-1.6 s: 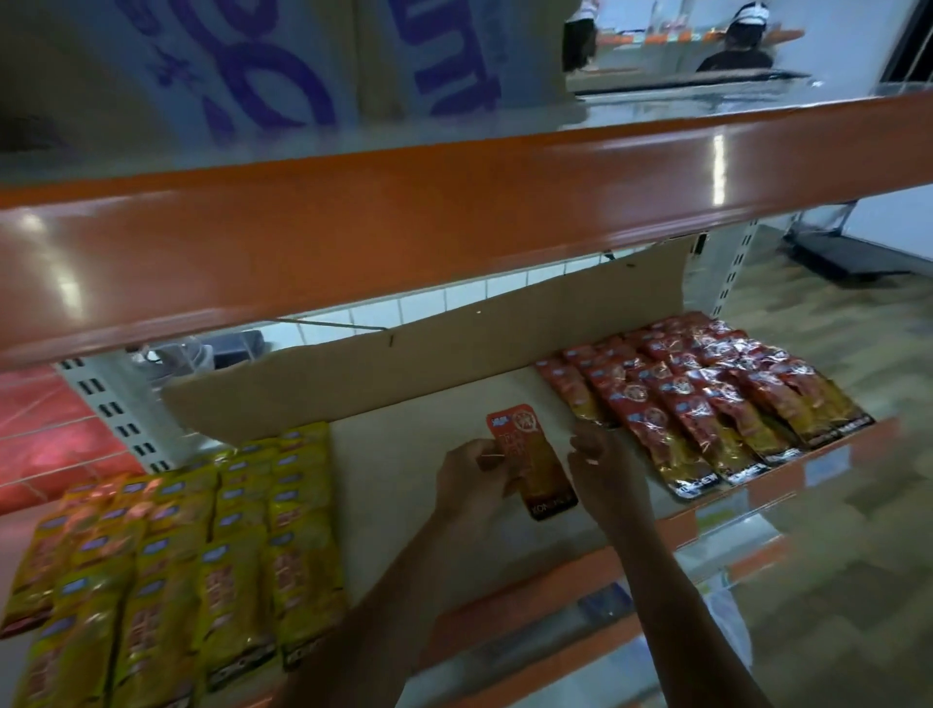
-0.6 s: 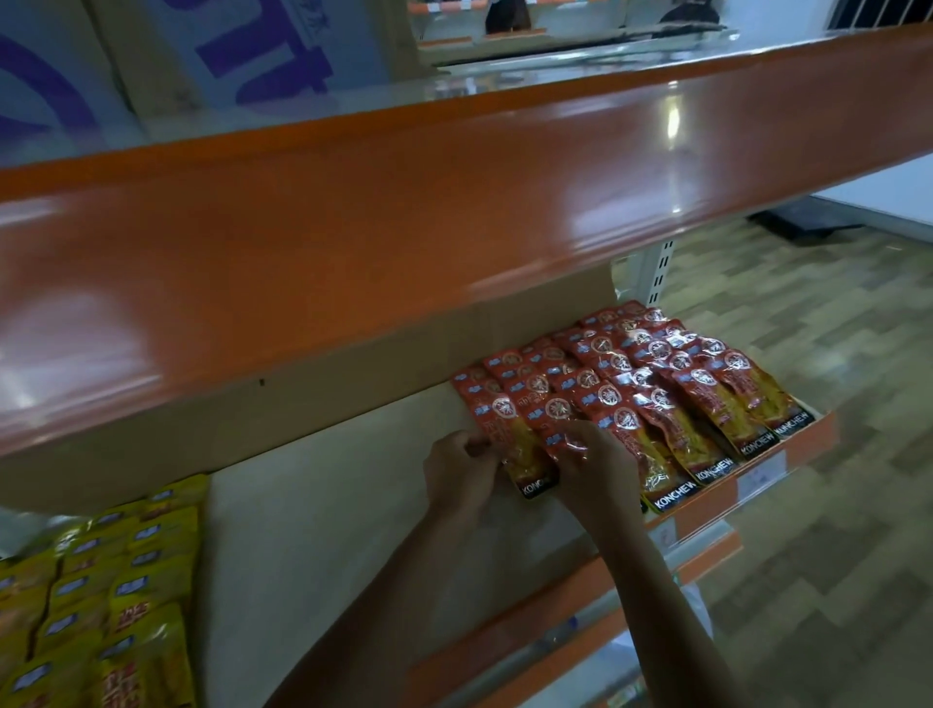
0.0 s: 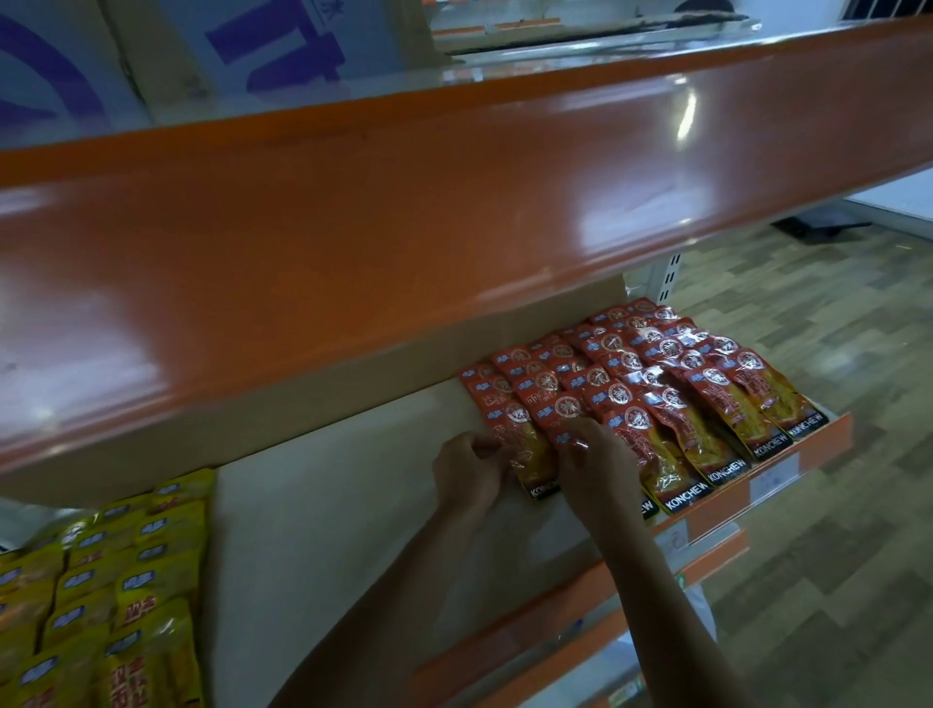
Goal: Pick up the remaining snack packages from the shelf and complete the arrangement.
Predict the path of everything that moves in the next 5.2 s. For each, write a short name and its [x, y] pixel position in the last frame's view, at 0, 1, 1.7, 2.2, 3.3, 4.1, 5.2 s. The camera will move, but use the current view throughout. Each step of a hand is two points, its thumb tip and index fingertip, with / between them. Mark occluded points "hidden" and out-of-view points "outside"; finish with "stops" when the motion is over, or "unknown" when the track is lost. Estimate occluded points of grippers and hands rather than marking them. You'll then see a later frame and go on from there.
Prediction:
left hand: [512, 440]/[501, 443] [400, 480]/[404, 465] outside outside outside outside outside
right hand: [570, 442]/[562, 421] [423, 494]/[414, 459] outside outside outside outside outside

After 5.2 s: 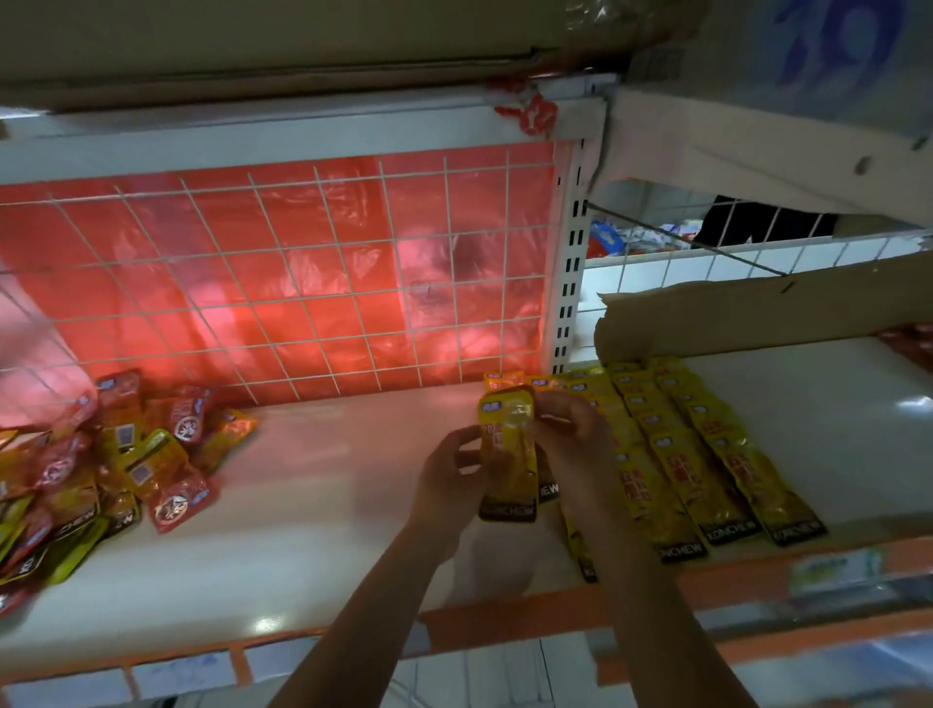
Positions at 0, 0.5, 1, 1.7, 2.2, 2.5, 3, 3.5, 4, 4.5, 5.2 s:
red snack packet: [545, 445] [591, 447] [602, 459] [601, 469] [755, 492] outside outside outside outside outside outside
yellow snack packet: [507, 455] [507, 457] [520, 451] [527, 453] [518, 456] stops
left hand: [504, 456]/[493, 433] [500, 450]/[488, 442] [509, 440]/[497, 428] [525, 435]/[514, 412] [727, 477]/[712, 449] [874, 494]/[915, 493] outside outside outside outside outside
right hand: [524, 423]/[525, 400] [604, 425]/[613, 401] [612, 435]/[619, 412] [610, 445]/[619, 422] [752, 469]/[768, 440] outside outside outside outside outside outside

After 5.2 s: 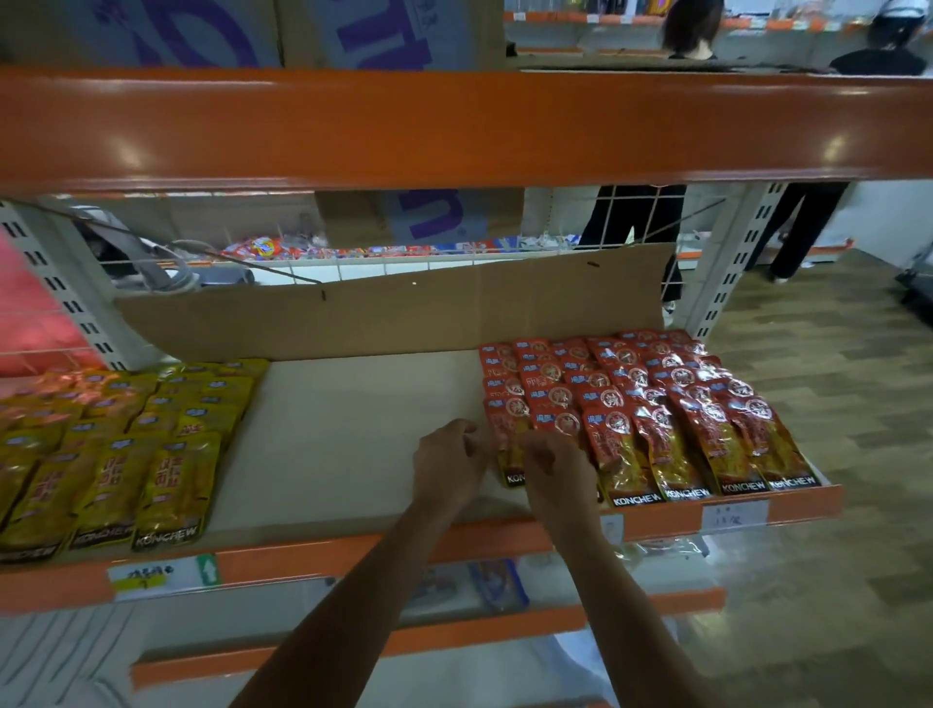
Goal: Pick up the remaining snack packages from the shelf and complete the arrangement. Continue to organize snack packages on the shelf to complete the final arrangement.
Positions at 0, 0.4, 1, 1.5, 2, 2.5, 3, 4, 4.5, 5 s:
red snack packet: [512, 441] [508, 422] stops
red snack packet: hidden hidden hidden hidden outside outside outside outside outside [336, 488]
red snack packet: outside outside outside outside outside outside outside outside [33, 590] [391, 526]
left hand: [483, 433]/[469, 417] [263, 485]/[263, 453] outside outside outside outside outside outside outside/[12, 544] [356, 482]/[356, 483]
right hand: [530, 453]/[515, 443] [288, 480]/[277, 455] outside outside outside outside outside outside [67, 615]/outside [380, 531]/[396, 515]

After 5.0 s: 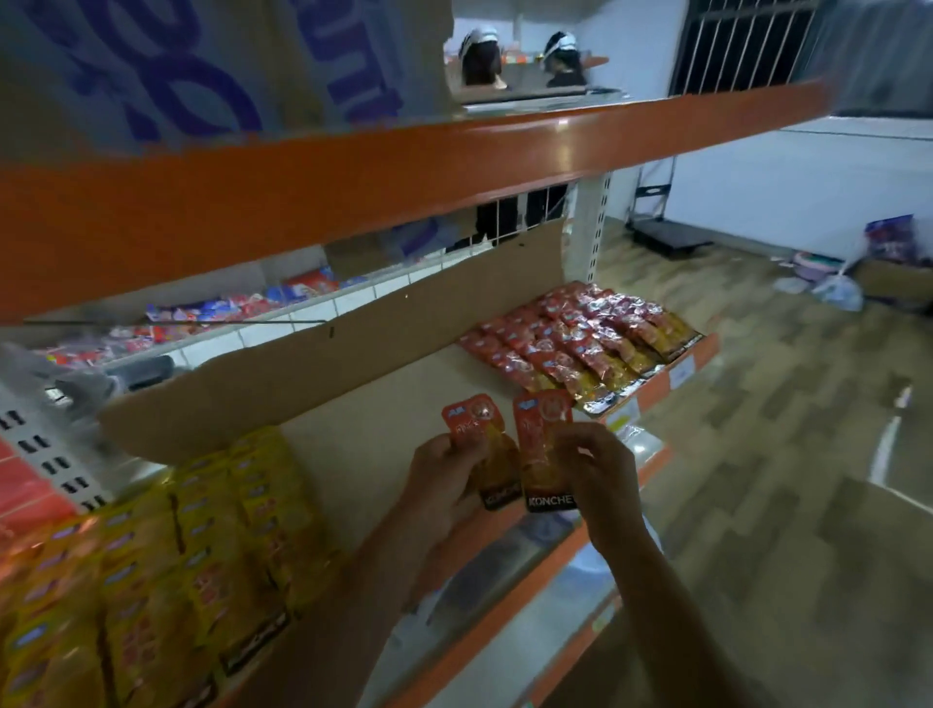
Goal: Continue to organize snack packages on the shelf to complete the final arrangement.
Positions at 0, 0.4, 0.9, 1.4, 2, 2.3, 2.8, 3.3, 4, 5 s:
red snack packet: [484, 451] [541, 403] [565, 395] stops
red snack packet: [547, 450] [589, 374] [575, 339] [538, 343] [464, 357] stops
left hand: [491, 442]/[491, 444] [544, 400]/[527, 400] [556, 394]/[539, 391] [523, 347]/[513, 361] [456, 351]/[459, 360] [456, 355]/[453, 365] [458, 351]/[438, 364] [372, 439]/[339, 419] outside outside
right hand: [553, 449]/[549, 439] [593, 376]/[588, 366] [582, 338]/[577, 328] [547, 339]/[544, 325] [523, 334]/[516, 318] [521, 341]/[511, 327] [516, 342]/[504, 329] [388, 440]/[369, 417] outside outside

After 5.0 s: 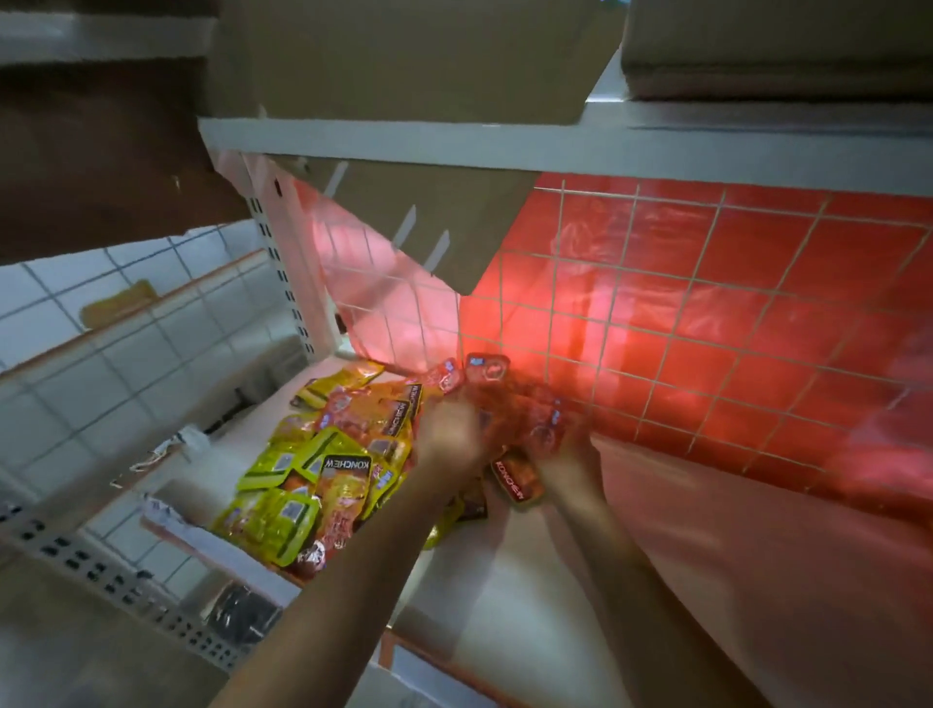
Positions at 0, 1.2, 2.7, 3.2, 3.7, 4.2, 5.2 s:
red snack packet: [488, 391] [694, 520] hidden outside outside outside outside
red snack packet: [544, 423] [799, 623] hidden hidden hidden hidden hidden
left hand: [510, 410]/[484, 399] [672, 527]/[701, 509] unknown
right hand: [523, 420]/[545, 410] [839, 553]/[861, 525] unknown

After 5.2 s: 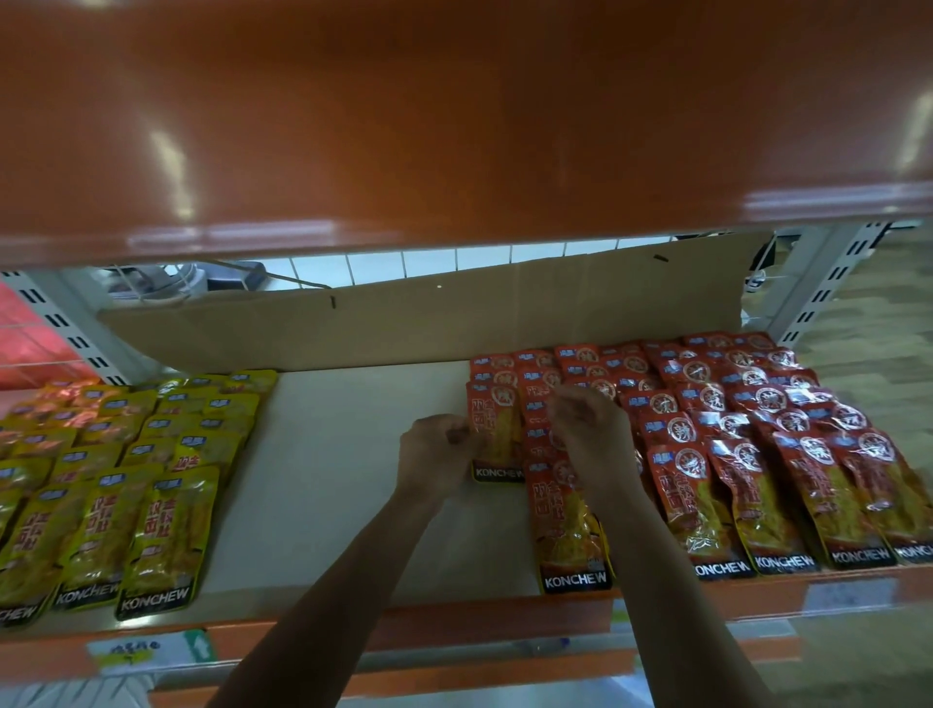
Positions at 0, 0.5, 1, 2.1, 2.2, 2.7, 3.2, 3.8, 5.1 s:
left hand: [483, 427]/[480, 425] [485, 425]/[479, 427] [355, 448]/[348, 424] outside outside outside outside outside [42, 649]/[90, 615]
right hand: [556, 401]/[548, 391] [549, 398]/[539, 385] [376, 420]/[370, 407] outside outside outside outside outside outside

